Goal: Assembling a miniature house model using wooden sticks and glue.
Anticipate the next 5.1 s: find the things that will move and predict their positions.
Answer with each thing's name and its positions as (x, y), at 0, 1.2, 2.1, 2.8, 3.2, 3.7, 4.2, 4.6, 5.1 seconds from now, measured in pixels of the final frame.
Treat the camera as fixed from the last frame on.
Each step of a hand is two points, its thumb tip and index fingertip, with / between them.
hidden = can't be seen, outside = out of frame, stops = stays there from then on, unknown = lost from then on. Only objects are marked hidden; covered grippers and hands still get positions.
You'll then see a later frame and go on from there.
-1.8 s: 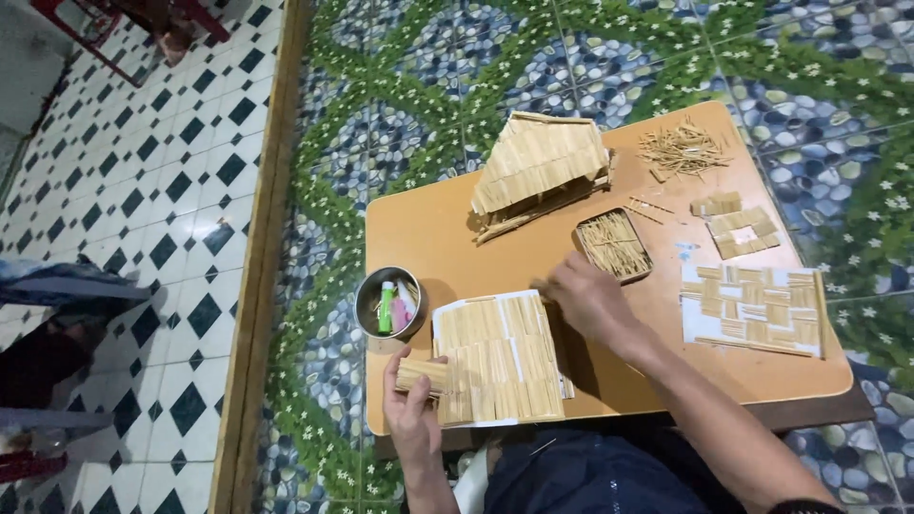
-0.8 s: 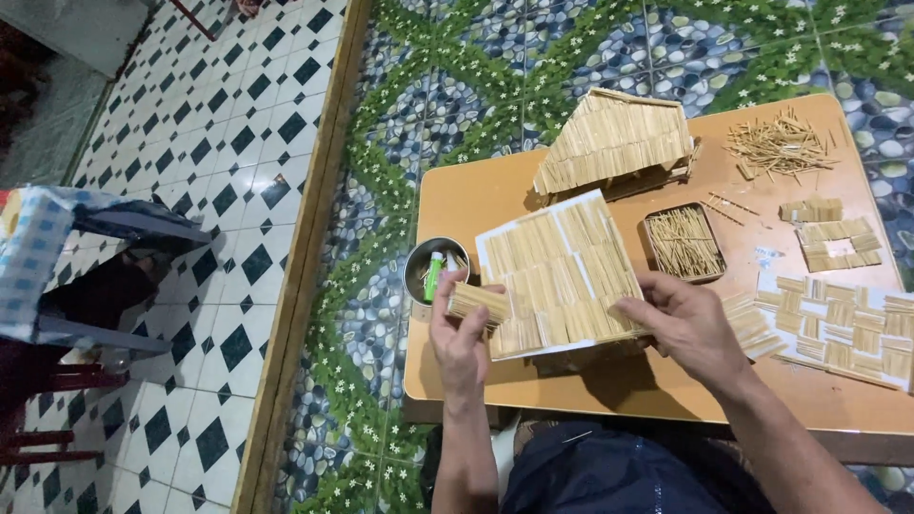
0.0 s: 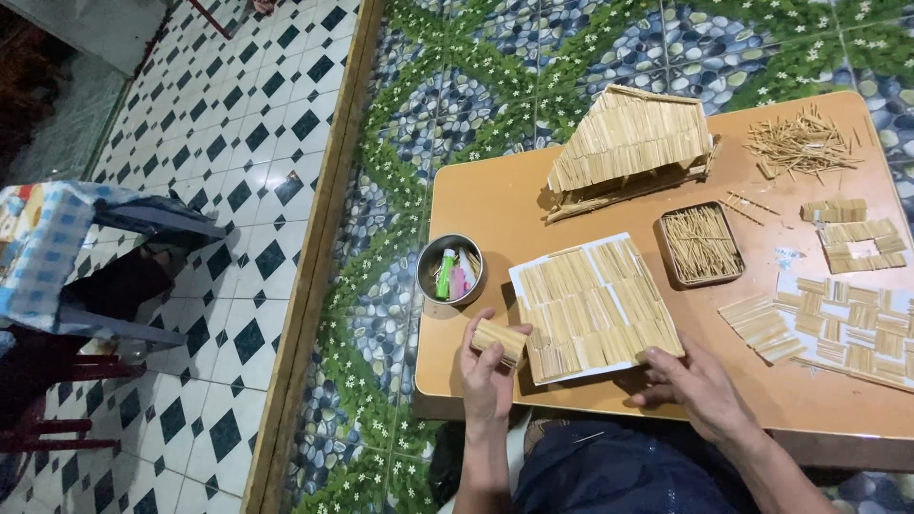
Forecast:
small stick-covered paper cylinder: (498, 341) (655, 368) (666, 366) (663, 362) (657, 368) (657, 372) (651, 374) (652, 384) (663, 396)
square house section of sticks on white paper: (594, 310) (582, 276) stops
thin wooden stick: hidden hidden hidden hidden hidden hidden (685, 385) (691, 362) (677, 365)
left hand: (500, 342)/(492, 312) (681, 398)/(655, 336) (685, 396)/(665, 333) (676, 385)/(657, 334) (681, 396)/(655, 345) (680, 393)/(656, 350) (656, 378)/(643, 338) (654, 374)/(650, 358) (676, 381)/(675, 375)
right hand: (651, 352)/(680, 331) (677, 373)/(663, 353) (693, 358)/(689, 354) (694, 328)/(687, 331) (687, 373)/(683, 364) (685, 381)/(676, 370) (703, 364)/(695, 368) (711, 342)/(706, 341) (678, 358)/(679, 371)

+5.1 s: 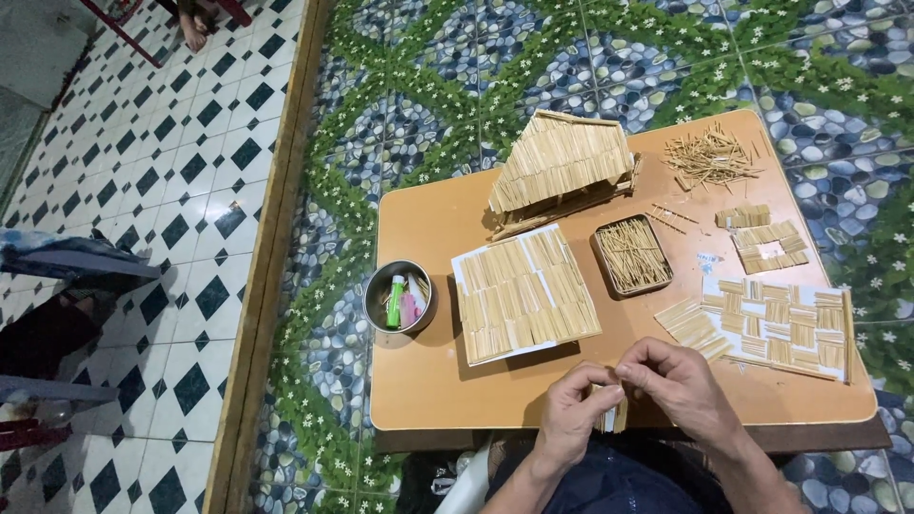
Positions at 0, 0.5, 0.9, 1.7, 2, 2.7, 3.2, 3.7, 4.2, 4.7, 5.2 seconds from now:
small stick-covered paper cylinder: (610, 407) (607, 404) (610, 410) (611, 412) (610, 412) (607, 412) (603, 412) (603, 410) (603, 392) (601, 404) (590, 407)
thin wooden stick: (620, 376) (635, 387) (621, 378) (616, 379) (616, 379) (619, 380) (614, 384) (613, 381) hidden hidden hidden
left hand: (621, 391)/(619, 385) (616, 385)/(614, 382) (621, 389)/(619, 383) (623, 396)/(621, 386) (622, 395)/(618, 386) (620, 392)/(616, 387) (620, 398)/(616, 395) (621, 394)/(617, 391) (617, 390)/(611, 352) (610, 405)/(600, 362) (599, 414)/(586, 368)
right hand: (620, 368)/(622, 381) (642, 364)/(639, 369) (622, 368)/(619, 373) (621, 380)/(618, 388) (622, 382)/(619, 382) (625, 378)/(627, 390) (619, 393)/(619, 393) (617, 384)/(620, 393) (626, 253)/(635, 247) (650, 381)/(642, 391) (646, 396)/(630, 403)

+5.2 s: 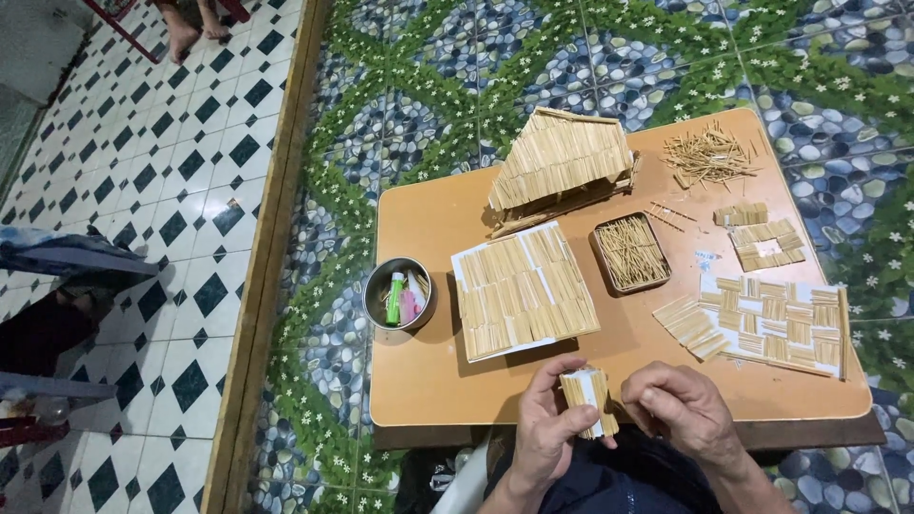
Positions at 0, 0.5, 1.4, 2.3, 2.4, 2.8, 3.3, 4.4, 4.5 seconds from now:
small stick-covered paper cylinder: (588, 403) (587, 401) (593, 394) (597, 392) (596, 391) (596, 394) (595, 398) (624, 351) (624, 348)
left hand: (598, 410)/(585, 364) (602, 420)/(583, 361) (617, 446)/(585, 355) (613, 426)/(586, 356) (613, 426)/(586, 355) (608, 431)/(588, 355) (605, 437)/(589, 357) (417, 306)/(415, 309) (405, 295)/(394, 297)
right hand: (644, 392)/(629, 399) (660, 395)/(646, 410) (631, 407)/(626, 375) (649, 395)/(651, 426) (647, 395)/(651, 426) (662, 404)/(651, 419) (657, 424)/(659, 447) (614, 371)/(629, 321) (620, 363)/(633, 314)

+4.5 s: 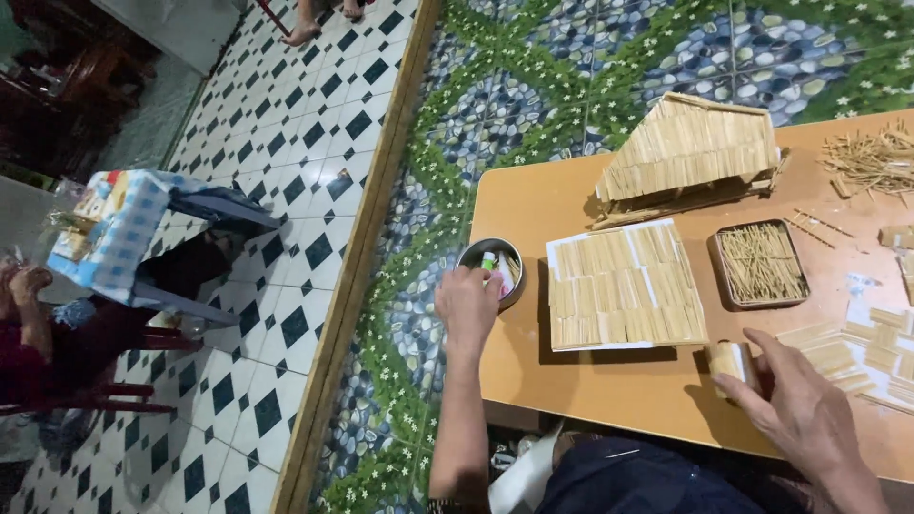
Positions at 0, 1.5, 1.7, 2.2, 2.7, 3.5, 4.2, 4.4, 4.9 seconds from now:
small stick-covered paper cylinder: (733, 370) (758, 365) stops
small pink packet: (493, 281) (696, 397) (687, 385) (693, 391) (678, 383) (693, 398) (707, 402) stops
left hand: (497, 276)/(486, 276) (690, 403)/(685, 353) (683, 389)/(672, 358) (687, 385)/(686, 372) (668, 375)/(665, 358) (689, 390)/(687, 372) (703, 408)/(714, 394) stops
right hand: (724, 385)/(749, 335) (704, 375)/(713, 386) (693, 385)/(711, 398) (695, 372)/(719, 407) (695, 389)/(725, 425) (698, 367)/(720, 398) (686, 421)/(726, 431) (723, 413)/(736, 421) (692, 422)/(726, 438)

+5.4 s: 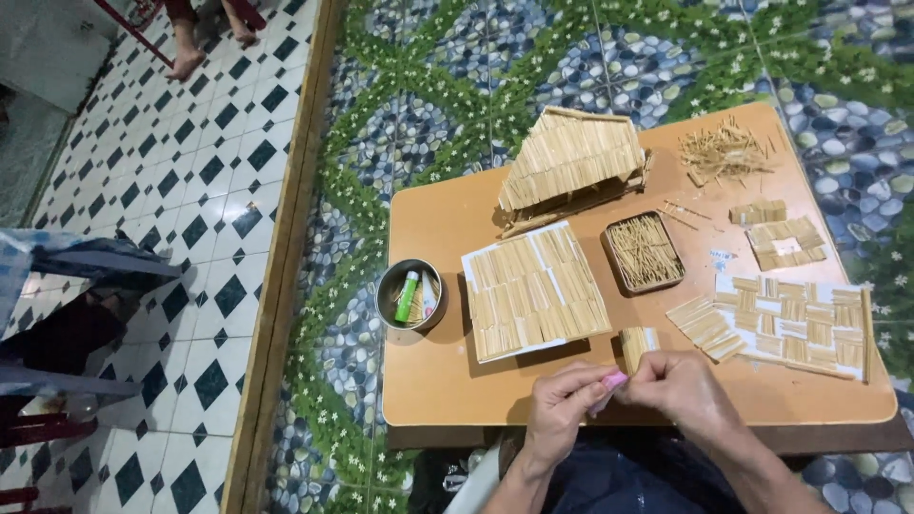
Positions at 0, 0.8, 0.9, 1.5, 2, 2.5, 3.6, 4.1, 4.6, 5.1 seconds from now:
small pink packet: (610, 385) (617, 387) (616, 387) (610, 385) (595, 375) (588, 372) (596, 377) (600, 384) (598, 380) (531, 355)
left hand: (612, 388)/(617, 371) (618, 393)/(625, 380) (615, 392)/(621, 378) (611, 383)/(618, 370) (590, 367)/(586, 349) (583, 364)/(577, 349) (591, 368)/(596, 355) (604, 380)/(609, 369) (595, 372)/(599, 356) (525, 355)/(533, 339)
right hand: (616, 391)/(646, 399) (609, 403)/(651, 401) (629, 396)/(649, 398) (613, 399)/(644, 401) (605, 379)/(623, 403) (602, 373)/(621, 400) (607, 392)/(631, 396) (610, 391)/(635, 387) (600, 401)/(628, 405) (616, 383)/(622, 376)

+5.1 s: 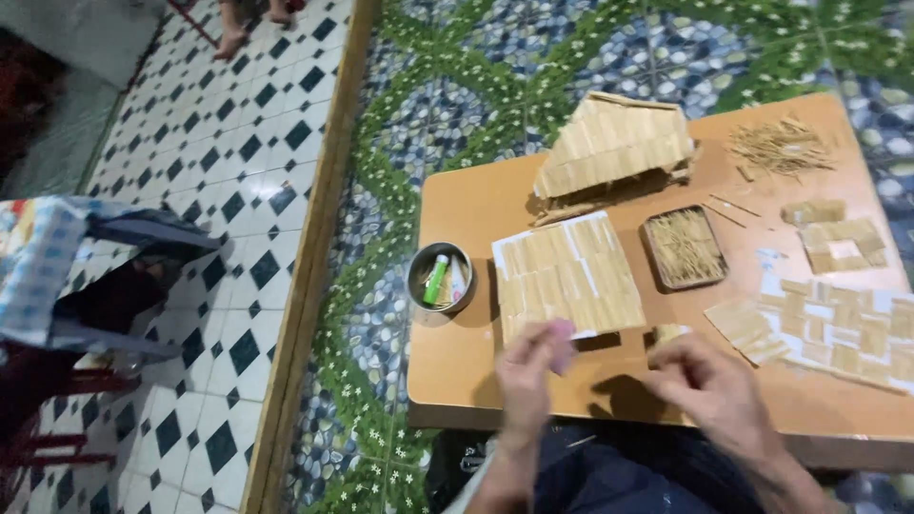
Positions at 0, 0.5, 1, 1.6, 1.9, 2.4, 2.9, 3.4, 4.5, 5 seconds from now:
small stick-covered paper cylinder: (671, 337) (671, 337) (671, 337) (671, 337) (671, 337) (660, 365) (644, 370) (652, 375) (639, 391) (645, 381)
small pink packet: (560, 344) (438, 270) (455, 292) stops
left hand: (554, 343)/(562, 329) (432, 266)/(438, 259) (560, 350)/(565, 333) (649, 391)/(652, 400) (641, 372)/(646, 357) (659, 377)/(645, 331) (657, 394)/(649, 348) (656, 399)/(645, 363) (660, 384)/(658, 382) (639, 363)/(657, 352)
right hand: (646, 378)/(653, 372) (696, 359)/(690, 384) (665, 371)/(674, 407) (644, 402)/(665, 426) (688, 372)/(710, 356) (663, 392)/(670, 344) (675, 382)/(668, 372) (667, 384)/(665, 377) (670, 357)/(669, 367) (693, 288)/(696, 295)

